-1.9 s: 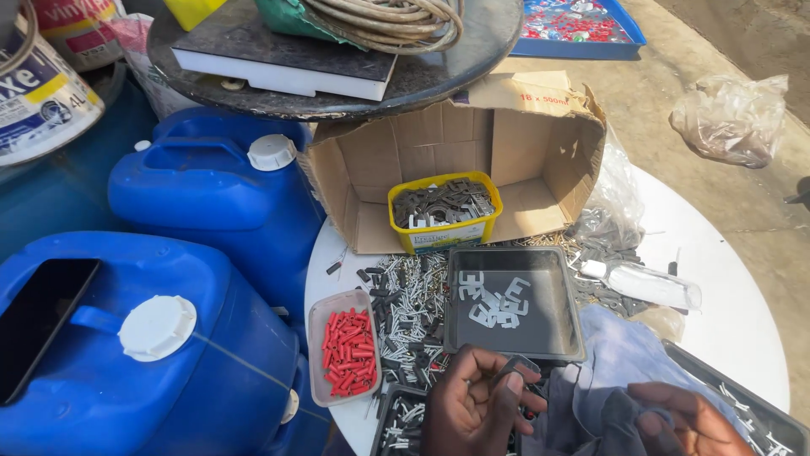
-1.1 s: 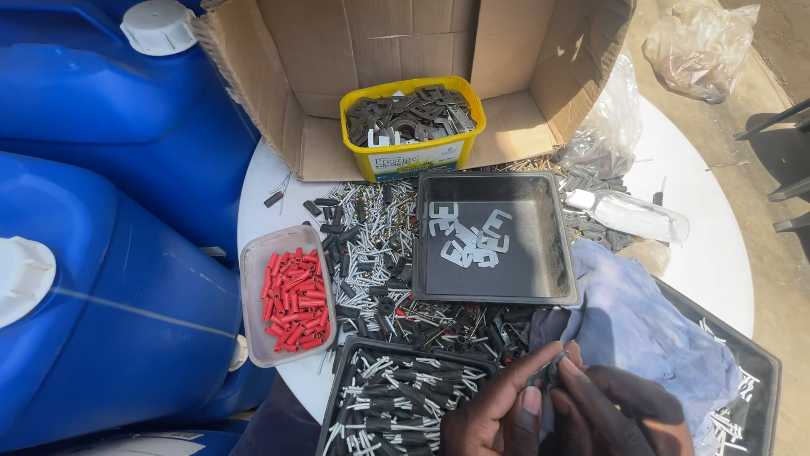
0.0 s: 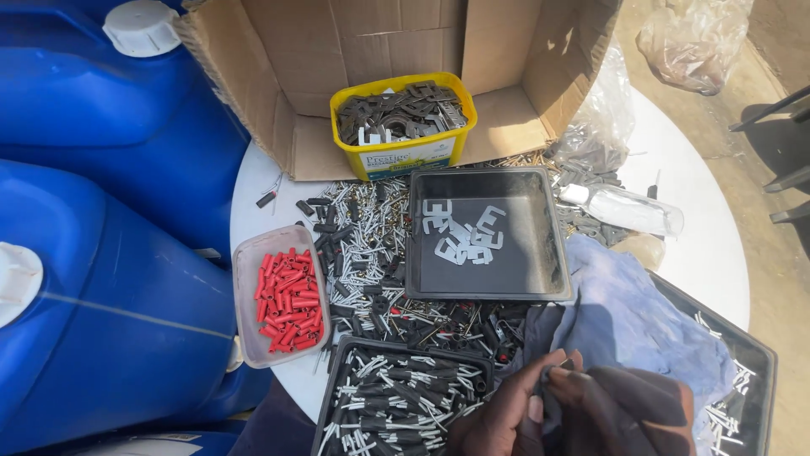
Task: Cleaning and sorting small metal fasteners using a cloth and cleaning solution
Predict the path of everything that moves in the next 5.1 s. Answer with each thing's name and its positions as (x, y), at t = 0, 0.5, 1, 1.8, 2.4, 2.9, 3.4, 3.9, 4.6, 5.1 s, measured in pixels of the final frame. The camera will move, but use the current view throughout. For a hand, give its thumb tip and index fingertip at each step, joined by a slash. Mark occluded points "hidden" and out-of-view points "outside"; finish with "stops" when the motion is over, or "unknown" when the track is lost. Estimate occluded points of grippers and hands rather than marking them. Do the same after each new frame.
small flat metal clip: (557, 369) (524, 364) (489, 381) (511, 385) (569, 389) (564, 380) (552, 379) (569, 376) (552, 372) (535, 373)
blue cloth: (626, 339) (636, 343) (633, 350) (640, 355) (645, 354) (644, 350) (638, 345) (651, 356) (631, 343) (633, 357)
left hand: (568, 373)/(579, 367) (501, 371)/(526, 350) (463, 381)/(492, 388) (484, 384)/(500, 386) (539, 394)/(555, 391) (539, 393)/(565, 379) (534, 398)/(560, 375) (527, 395)/(550, 368) (509, 394)/(537, 369) (512, 384)/(522, 361)
right hand: (558, 384)/(563, 384) (584, 370)/(595, 347) (588, 421)/(583, 384) outside/(540, 436) (583, 415)/(588, 391) (573, 391)/(580, 381) (561, 401)/(566, 386) (560, 408)/(557, 381) (552, 419)/(545, 380) (583, 408)/(573, 391)

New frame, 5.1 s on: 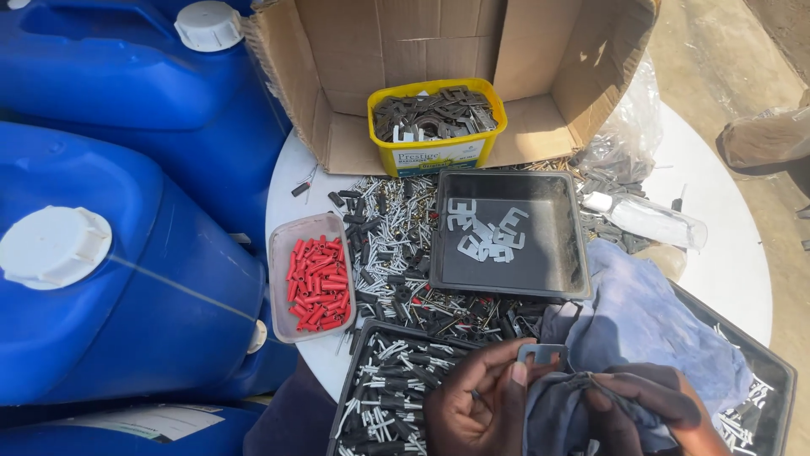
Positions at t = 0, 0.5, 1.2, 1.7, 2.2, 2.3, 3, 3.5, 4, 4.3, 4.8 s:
small flat metal clip: (543, 356) (556, 365) (556, 360) (559, 369) (571, 385) (559, 366) (540, 370) (541, 369) (497, 368) hidden hidden
blue cloth: (635, 348) (643, 341) (641, 339) (647, 340) (651, 343) (640, 337) (648, 346) (643, 343) (640, 351) (648, 352) (665, 378)
clear plastic bottle with white cap: (648, 219) (648, 219) (648, 219) (648, 219) (648, 219) (648, 219) (648, 219) (648, 219) (648, 219) (648, 219) (703, 216)
left hand: (521, 365)/(531, 346) (547, 379)/(565, 359) (540, 380)/(556, 358) (551, 386)/(559, 355) (552, 408)/(569, 377) (547, 402)/(563, 375) (528, 389)/(537, 361) (526, 389)/(536, 362) (476, 363)/(487, 358) (524, 369)/(526, 353) (579, 390)/(590, 392)
right hand: (586, 396)/(577, 380) (567, 386)/(572, 373) (582, 380)/(585, 371) (570, 381)/(574, 371) (573, 392)/(575, 388) (570, 395)/(574, 380) (578, 401)/(586, 395) (579, 401)/(584, 392) (589, 377)/(591, 367) (613, 395)/(605, 382) (733, 225)/(719, 212)

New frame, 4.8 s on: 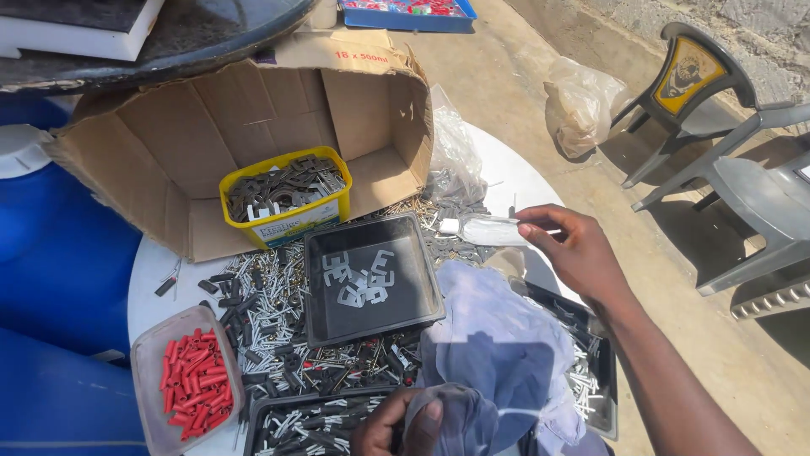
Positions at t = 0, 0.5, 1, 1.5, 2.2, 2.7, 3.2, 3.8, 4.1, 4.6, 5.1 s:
blue cloth: (496, 367) (487, 352) (461, 347) (445, 353) (443, 392) (450, 395) (430, 377) (484, 364) (481, 362) (457, 365) (463, 366)
clear plastic bottle with white cap: (497, 231) (505, 202) (534, 392) (537, 375) (542, 350) (560, 346) (553, 361) (559, 242) (494, 230) stops
left hand: (435, 402)/(452, 399) (429, 388)/(444, 400) (415, 399)/(423, 378) (406, 394)/(433, 370) (405, 396)/(435, 388) (412, 396)/(437, 391) (403, 400)/(431, 383) (427, 399)/(450, 381) (424, 399)/(448, 383) (396, 415)/(427, 394) (400, 416)/(408, 418)
right hand: (516, 233)/(509, 223) (500, 232)/(519, 202) (571, 421)/(545, 357) (564, 388)/(566, 347) (564, 346)/(576, 306) (588, 341)/(590, 300) (585, 361)/(584, 333) (586, 246)/(574, 230) (507, 221)/(508, 224) (478, 415)/(466, 374) (460, 408)/(456, 386)

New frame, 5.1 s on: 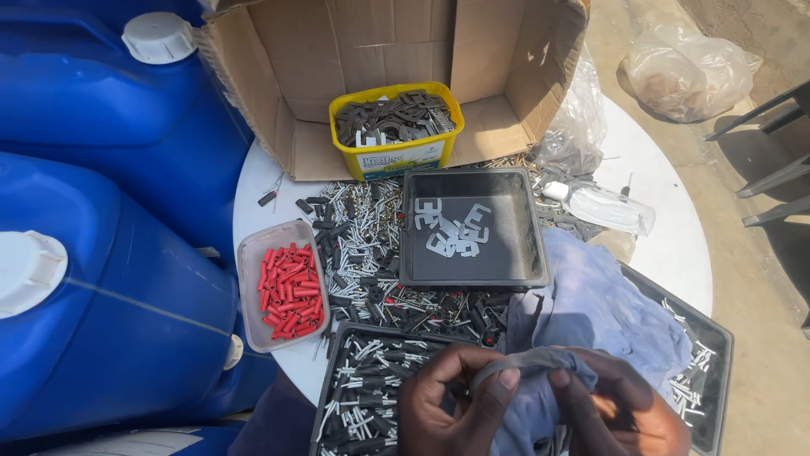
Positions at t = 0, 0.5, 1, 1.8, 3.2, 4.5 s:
blue cloth: (582, 339) (599, 326) (598, 340) (564, 327) (584, 324) (583, 314)
left hand: (510, 372)/(512, 376) (517, 359)/(522, 360) (434, 364)/(413, 298) (407, 358)/(420, 310) (471, 362)/(485, 337) (457, 343)/(468, 328)
right hand: (562, 382)/(560, 358) (540, 380)/(531, 368) (593, 362)/(585, 345) (557, 351)/(561, 331) (507, 373)/(506, 351) (516, 362)/(510, 343)

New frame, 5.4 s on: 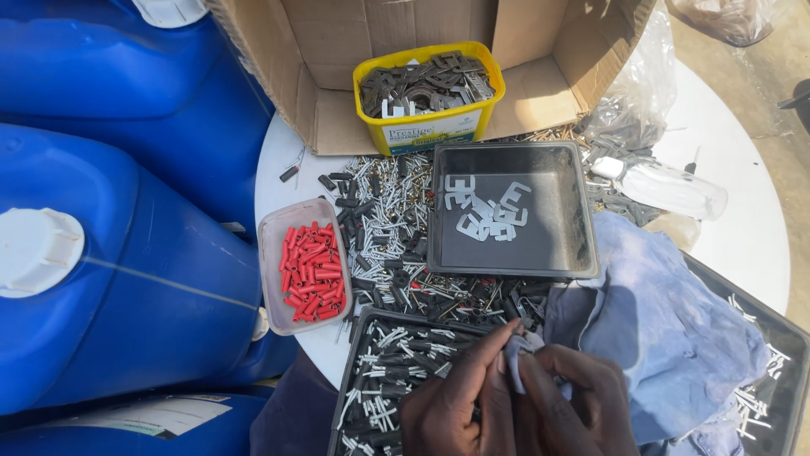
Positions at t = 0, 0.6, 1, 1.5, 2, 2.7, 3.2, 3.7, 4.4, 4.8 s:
small flat metal clip: hidden hidden hidden (517, 367) (521, 360) (526, 351) (527, 346) (504, 371) (513, 347) (517, 359)
blue cloth: (648, 327) (668, 332) (677, 340) (671, 344) (676, 343) (661, 343) (659, 339) (661, 353) (673, 342) (682, 348)
left hand: (497, 359)/(522, 332) (521, 370)/(545, 335) (514, 374)/(540, 345) (490, 377)/(513, 340) (512, 376)/(540, 349) (504, 368)/(525, 341) (498, 367)/(524, 336) (496, 366)/(487, 326) (509, 358)/(527, 344) (507, 369)/(525, 360)
right hand: (519, 390)/(525, 368) (548, 387)/(549, 362) (547, 383)/(557, 355) (564, 396)/(558, 364) (536, 396)/(541, 369) (571, 390)/(556, 379) (527, 397)/(524, 371) (545, 403)/(534, 388) (514, 357)/(526, 380) (517, 370)/(522, 395)

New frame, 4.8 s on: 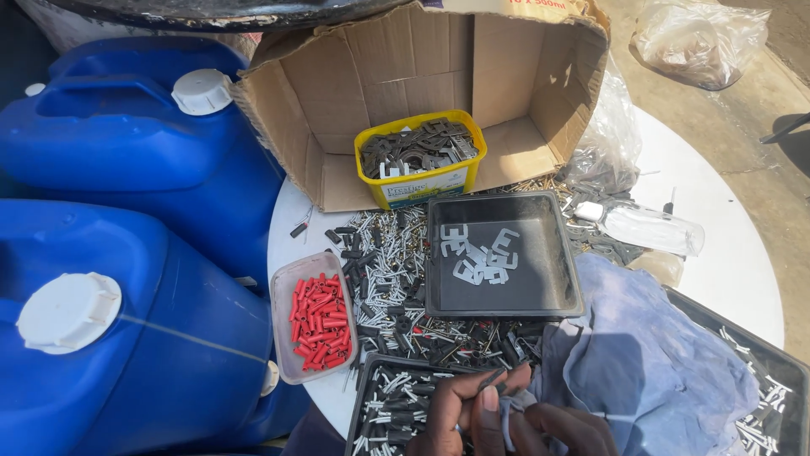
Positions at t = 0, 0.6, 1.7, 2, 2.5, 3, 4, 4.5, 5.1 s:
small flat metal clip: (495, 380) (490, 376) (489, 384) (491, 381) (504, 381) (494, 382) (504, 375) (508, 372) (531, 368)
blue cloth: (639, 360) (628, 356) (624, 358) (624, 357) (620, 354) (627, 358) (627, 361) (624, 359) (630, 354)
left hand: (485, 389)/(503, 380) (486, 383)/(502, 382) (481, 387)/(498, 380) (481, 388)/(505, 379) (487, 399)/(517, 372) (493, 396)/(520, 373) (511, 407)/(536, 378) (489, 382)/(510, 363) (505, 395)/(530, 362)
right hand: (497, 391)/(504, 415) (526, 414)/(525, 399) (533, 405)/(524, 397) (511, 399)/(519, 423) (510, 410)/(508, 406) (495, 407)/(494, 408) (549, 431)/(539, 407) (573, 419)/(565, 388) (526, 398)/(531, 390)

